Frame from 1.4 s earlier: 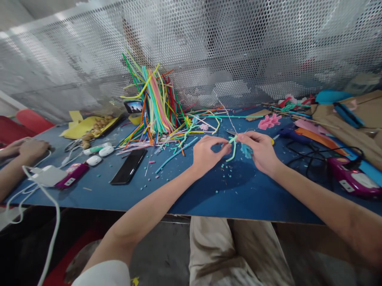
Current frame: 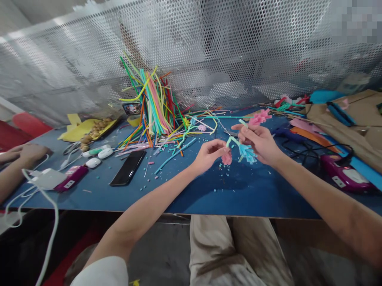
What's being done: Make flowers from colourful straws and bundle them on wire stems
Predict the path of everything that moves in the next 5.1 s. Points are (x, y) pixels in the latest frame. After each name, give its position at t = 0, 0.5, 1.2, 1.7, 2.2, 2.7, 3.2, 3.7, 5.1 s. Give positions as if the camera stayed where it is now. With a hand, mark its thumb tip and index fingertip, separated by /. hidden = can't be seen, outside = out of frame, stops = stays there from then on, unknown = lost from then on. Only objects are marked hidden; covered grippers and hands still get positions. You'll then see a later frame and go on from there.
blue and pink flower bunch on wire stem: (242, 152) (239, 155) (231, 144) (228, 141) (216, 126) (222, 124) (215, 121) (200, 115) (225, 129)
pink flower with pale green stem: (259, 119) (247, 120) (234, 114) (254, 140) (241, 131) (246, 129) (242, 133) (231, 125) (255, 152)
left hand: (230, 149)/(229, 152) (228, 144)/(231, 147) (217, 138)/(222, 139) (222, 149)/(226, 147) (213, 143)/(223, 137) (218, 140)/(218, 143) (219, 137)/(222, 138) (209, 129)/(211, 135) (227, 144)/(228, 148)
right hand: (242, 128)/(236, 132) (235, 135)/(232, 142) (254, 122)/(247, 126) (258, 120)/(251, 117) (244, 128)/(238, 126) (243, 132)/(245, 125) (238, 136)/(240, 127) (246, 132)/(247, 119) (235, 138)/(232, 135)

